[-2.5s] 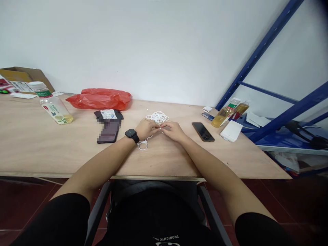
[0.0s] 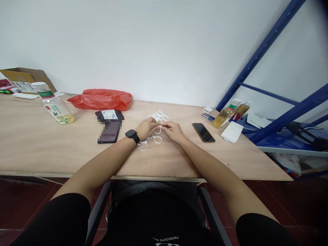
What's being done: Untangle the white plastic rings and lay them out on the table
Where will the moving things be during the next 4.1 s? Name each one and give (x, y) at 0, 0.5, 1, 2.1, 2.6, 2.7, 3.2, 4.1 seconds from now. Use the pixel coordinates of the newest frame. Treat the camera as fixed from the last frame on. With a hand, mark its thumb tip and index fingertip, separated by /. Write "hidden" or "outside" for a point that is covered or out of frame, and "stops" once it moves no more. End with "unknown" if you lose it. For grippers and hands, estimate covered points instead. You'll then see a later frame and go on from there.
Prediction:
white plastic ring: (158, 130) (158, 131) (157, 131) (153, 136) stops

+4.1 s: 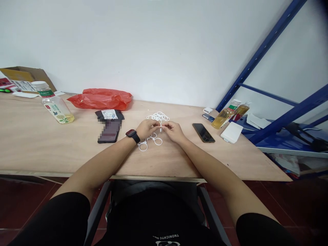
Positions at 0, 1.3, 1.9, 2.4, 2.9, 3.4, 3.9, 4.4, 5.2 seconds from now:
white plastic ring: (161, 128) (159, 126) (159, 129) (160, 129) (159, 130) (155, 134) (153, 138) stops
left hand: (161, 127)/(160, 127) (157, 130)/(156, 129) (158, 130)/(161, 126) (159, 127)/(160, 127) (158, 127)/(159, 127) (154, 132)/(157, 134) (154, 127)/(158, 127) (158, 123)/(158, 124) (156, 123)/(156, 123)
right hand: (161, 127)/(161, 127) (164, 128)/(161, 127) (160, 128)/(160, 126) (161, 126)/(158, 126) (160, 126)/(159, 127) (161, 126)/(157, 121) stops

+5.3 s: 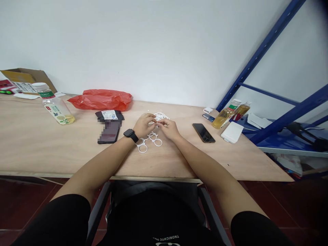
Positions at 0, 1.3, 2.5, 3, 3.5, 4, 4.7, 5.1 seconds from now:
white plastic ring: (156, 124) (152, 133) (152, 134) (152, 134) (152, 134) (152, 134) hidden hidden
white plastic ring: hidden hidden (157, 125) (156, 126) (157, 127) (156, 127) (152, 134) (152, 134)
left hand: (156, 124)/(156, 123) (155, 128)/(153, 129) (156, 122)/(156, 120) (156, 122)/(156, 120) (155, 124)/(156, 121) (153, 124)/(155, 123) (150, 121)/(153, 121) (153, 124)/(153, 121)
right hand: (158, 123)/(156, 123) (170, 119)/(168, 120) (158, 123)/(155, 121) (158, 123)/(157, 122) (158, 124)/(157, 123) (158, 122)/(156, 122) (157, 126)/(155, 124) (160, 125)/(158, 124)

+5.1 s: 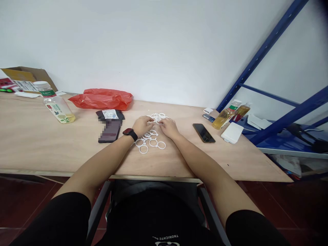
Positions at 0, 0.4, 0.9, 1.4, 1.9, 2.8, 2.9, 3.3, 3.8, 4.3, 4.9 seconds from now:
white plastic ring: (156, 122) (157, 123) (157, 124) (157, 125) (157, 125) (157, 130) stops
left hand: (153, 124)/(154, 121) (154, 128)/(158, 122) (157, 126)/(158, 125) (156, 124)/(156, 124) (156, 124)/(156, 124) (148, 125)/(150, 123) (147, 125)/(149, 124) (148, 122)/(149, 121) (158, 127)/(157, 127) (157, 125)/(156, 123) (157, 123)/(157, 123)

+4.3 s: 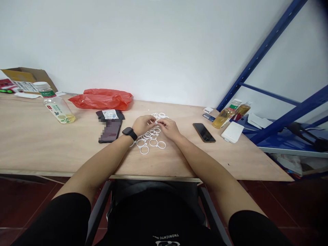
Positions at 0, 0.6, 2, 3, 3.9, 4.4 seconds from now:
left hand: (157, 124)/(156, 122) (157, 122)/(157, 123) (154, 121)/(154, 120) (157, 121)/(157, 123) (148, 125)/(148, 126) (157, 122)/(156, 123)
right hand: (159, 123)/(156, 123) (159, 122)/(157, 123) (159, 124)/(158, 124) (158, 122)/(158, 123) (155, 129)/(153, 130) (159, 123)/(157, 117)

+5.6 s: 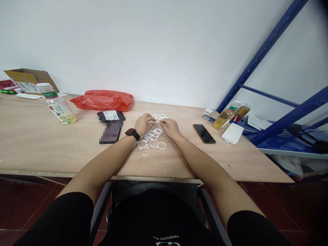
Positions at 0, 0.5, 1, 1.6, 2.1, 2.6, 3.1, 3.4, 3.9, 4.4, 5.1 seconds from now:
white plastic ring: (157, 122) (157, 123) (157, 123) (157, 123) (160, 126) (163, 139) stops
left hand: (155, 122)/(156, 121) (155, 123)/(157, 123) (154, 122)/(157, 122) (158, 123)/(158, 124) (154, 121)/(157, 116) (156, 122)/(158, 120) (157, 122)/(156, 122) (154, 120)/(157, 122) (154, 127)/(155, 128) (154, 122)/(155, 119) (157, 121)/(154, 122)
right hand: (160, 123)/(158, 122) (159, 124)/(156, 123) (158, 123)/(156, 122) (159, 122)/(156, 123) (159, 125)/(157, 125) (159, 123)/(155, 120) (160, 122)/(157, 122) (167, 121)/(165, 117) (165, 125)/(163, 125) (160, 125)/(157, 126) (164, 119)/(163, 117)

